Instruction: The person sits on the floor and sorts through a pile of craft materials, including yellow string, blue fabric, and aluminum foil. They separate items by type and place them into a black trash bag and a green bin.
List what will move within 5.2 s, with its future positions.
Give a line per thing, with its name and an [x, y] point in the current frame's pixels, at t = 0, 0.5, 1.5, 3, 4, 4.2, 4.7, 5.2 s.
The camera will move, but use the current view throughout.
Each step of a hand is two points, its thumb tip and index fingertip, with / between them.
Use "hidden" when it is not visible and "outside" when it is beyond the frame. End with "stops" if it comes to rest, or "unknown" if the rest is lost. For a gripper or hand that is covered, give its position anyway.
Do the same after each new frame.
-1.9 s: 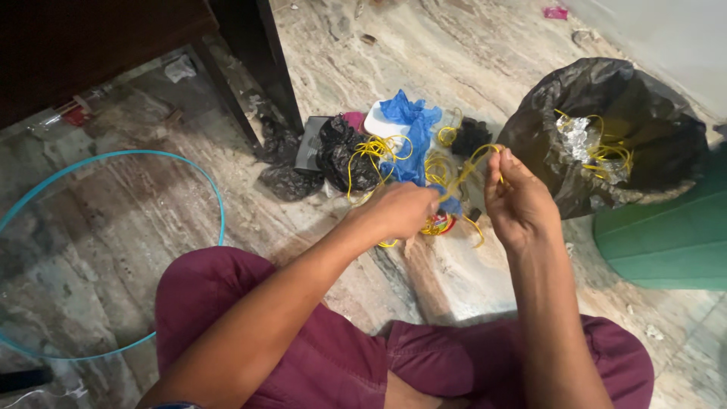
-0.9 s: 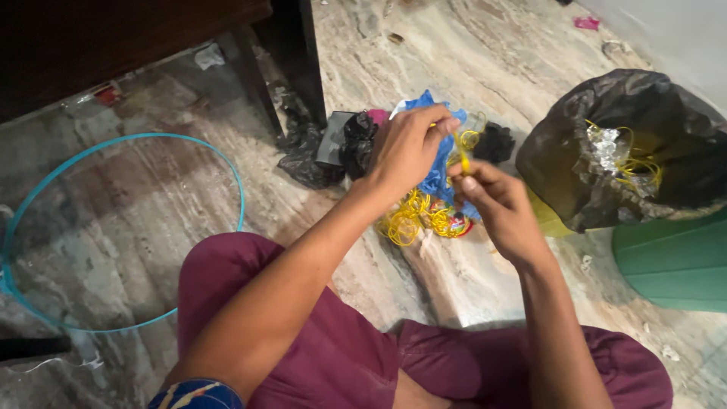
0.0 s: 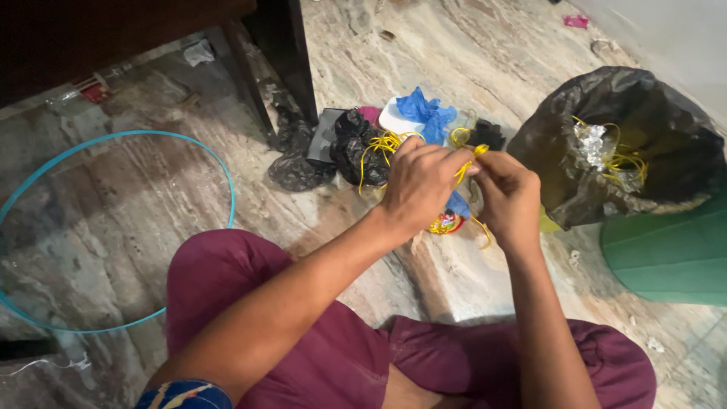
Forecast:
yellow string piece: [474, 156] [471, 153] hidden [609, 161] stops
larger blue fabric scrap: [434, 134] hidden hidden [461, 149] [481, 157] [468, 160] [478, 177] [627, 124]
left hand: [469, 170]/[468, 165] [472, 160]/[470, 149] [606, 145]/[608, 137] [456, 174]/[459, 165] [460, 178]/[475, 156] [463, 171]/[464, 158] [475, 179]/[475, 167] [609, 147]/[606, 145]
right hand: [471, 170]/[470, 158] [472, 186]/[465, 168] [598, 157]/[605, 156] [468, 178]/[466, 169] [490, 178]/[485, 158] [473, 190]/[481, 154] [490, 188]/[485, 170] [614, 147]/[610, 137]

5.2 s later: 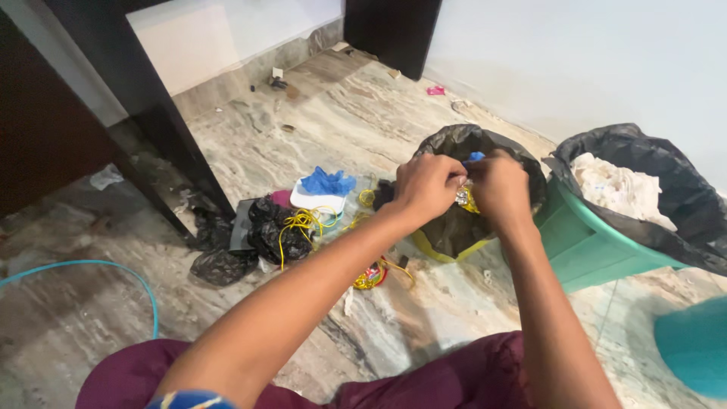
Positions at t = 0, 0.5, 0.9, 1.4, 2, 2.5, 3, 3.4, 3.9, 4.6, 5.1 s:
larger blue fabric scrap: [476, 158] [463, 166] [451, 173] stops
small blue fabric scrap: [353, 246] [353, 246] [353, 246] [352, 235] [360, 210] [405, 201] [449, 191] [485, 184] stops
black fabric scrap: [384, 193] [384, 193] [384, 193] [384, 193] [384, 193] [384, 193] [384, 193] [385, 185] [371, 208] [484, 183] [464, 179]
left hand: [463, 178]/[463, 176] [443, 173]/[449, 170] [332, 208]/[336, 204] [341, 227]/[344, 220] [353, 214]/[354, 203] [399, 211]/[398, 203] [371, 211]/[372, 205] [358, 217]/[355, 208] [364, 217]/[353, 192] [403, 203]/[403, 192] [374, 241]/[377, 230]
right hand: [475, 176]/[472, 169] [457, 189]/[464, 190] [401, 210]/[399, 201] [363, 231]/[358, 224] [358, 224]/[358, 205] [458, 174]/[457, 170] [447, 168]/[444, 162] [383, 193]/[380, 174] [370, 213]/[363, 200] [493, 177]/[485, 162] [405, 251]/[392, 241]

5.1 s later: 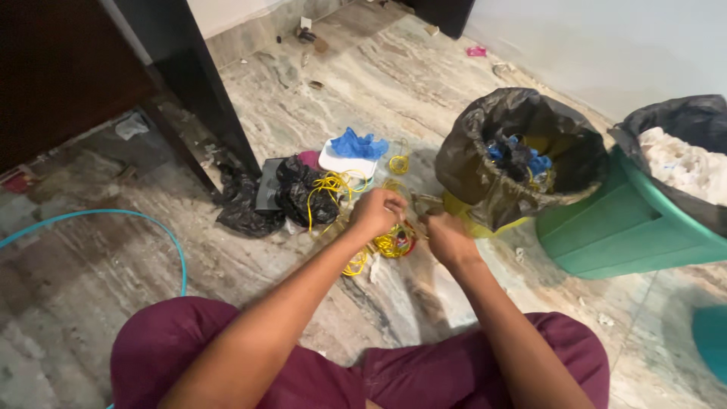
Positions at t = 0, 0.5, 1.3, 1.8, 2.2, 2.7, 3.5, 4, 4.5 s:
thin pale stick: [426, 198] [426, 198] [426, 198] [426, 198] [410, 198] hidden hidden hidden hidden
left hand: [400, 217]/[403, 206] [397, 218]/[402, 210] [501, 156]/[495, 153] [425, 155]/[422, 152] [391, 172]/[389, 171] [386, 166]/[379, 154] [497, 164]/[506, 167] [377, 200]/[382, 192] [380, 193]/[380, 180]
right hand: [433, 228]/[419, 217] [419, 226]/[419, 222] [487, 156]/[486, 156] [516, 110]/[514, 105] [407, 208]/[407, 207] [406, 192]/[404, 188] [532, 152]/[543, 151] [415, 203]/[407, 197] [405, 200]/[400, 186]

